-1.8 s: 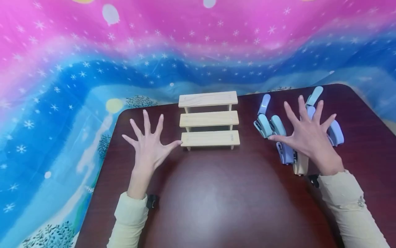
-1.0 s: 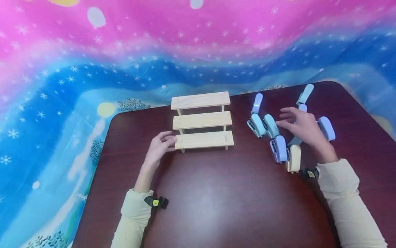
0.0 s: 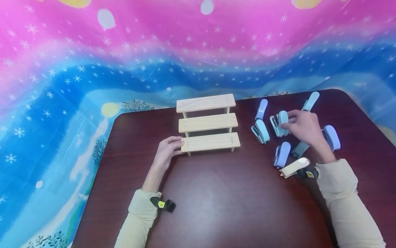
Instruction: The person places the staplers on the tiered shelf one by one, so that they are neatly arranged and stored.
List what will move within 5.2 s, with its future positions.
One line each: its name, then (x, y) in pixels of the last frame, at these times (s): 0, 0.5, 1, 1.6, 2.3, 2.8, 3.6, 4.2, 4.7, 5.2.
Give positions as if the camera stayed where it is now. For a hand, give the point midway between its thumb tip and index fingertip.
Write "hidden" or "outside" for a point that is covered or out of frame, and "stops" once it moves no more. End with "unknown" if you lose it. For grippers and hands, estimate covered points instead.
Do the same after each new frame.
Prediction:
mint green stapler: (280, 124) (274, 104) (254, 92) (234, 91) (225, 93) stops
right hand: (287, 120) (279, 98) (259, 84) (238, 84) (227, 87) (267, 81) (310, 97) (321, 105) (316, 109) (308, 118)

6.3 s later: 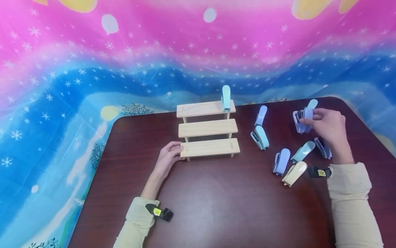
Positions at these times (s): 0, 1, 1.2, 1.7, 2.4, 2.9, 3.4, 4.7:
lavender stapler: (303, 121) (294, 97) (289, 92) (271, 84) (237, 83) (224, 87) (210, 94) (205, 100)
right hand: (310, 114) (302, 86) (296, 82) (277, 72) (241, 73) (226, 79) (210, 88) (208, 88)

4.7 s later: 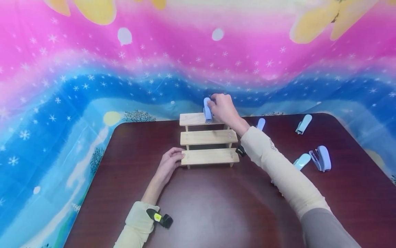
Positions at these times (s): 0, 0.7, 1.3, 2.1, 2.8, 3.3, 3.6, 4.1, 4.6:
mint green stapler: (258, 149) (258, 149) (258, 149) (258, 149) (259, 150) (255, 151) (256, 150) (257, 143) (257, 125)
right hand: (211, 98) (287, 111) (301, 117) (264, 138) (261, 143) (256, 147) (258, 144) (260, 136) (261, 118)

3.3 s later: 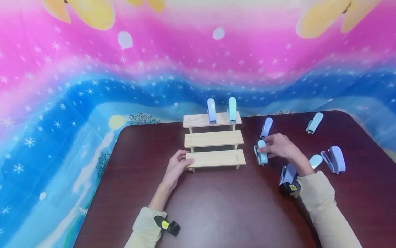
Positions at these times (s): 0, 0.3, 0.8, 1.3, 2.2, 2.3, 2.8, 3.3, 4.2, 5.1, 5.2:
mint green stapler: (261, 152) (262, 152) (263, 144) (263, 126) (259, 108) (258, 106) (248, 100) (235, 98) (206, 103) (195, 112) (194, 112)
right hand: (262, 148) (264, 145) (266, 137) (266, 118) (264, 98) (263, 97) (252, 90) (238, 88) (208, 95) (194, 108) (194, 108)

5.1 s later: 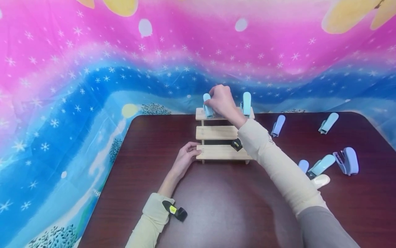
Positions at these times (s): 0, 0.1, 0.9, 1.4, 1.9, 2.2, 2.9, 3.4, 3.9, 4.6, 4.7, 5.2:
lavender stapler: (347, 161) (347, 161) (347, 161) (347, 161) (347, 161) (347, 161) (347, 161) (352, 161) (352, 160) (353, 151) (354, 148) (341, 131)
right hand: (208, 102) (208, 102) (222, 97) (284, 109) (320, 116) (332, 122) (356, 133) (353, 146) (354, 157) (360, 152) (361, 149) (347, 132)

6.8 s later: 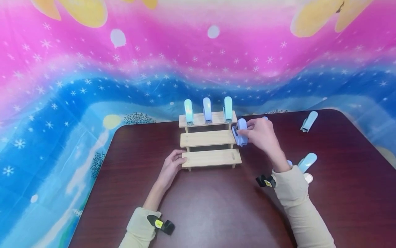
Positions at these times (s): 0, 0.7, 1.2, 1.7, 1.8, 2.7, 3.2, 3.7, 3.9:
mint green stapler: (307, 163) (307, 163) (307, 163) (307, 163) (307, 163) (307, 154) (307, 150) (308, 147) (310, 142)
right hand: (244, 130) (240, 129) (261, 120) (295, 127) (300, 131) (310, 146) (310, 148) (312, 148) (314, 141)

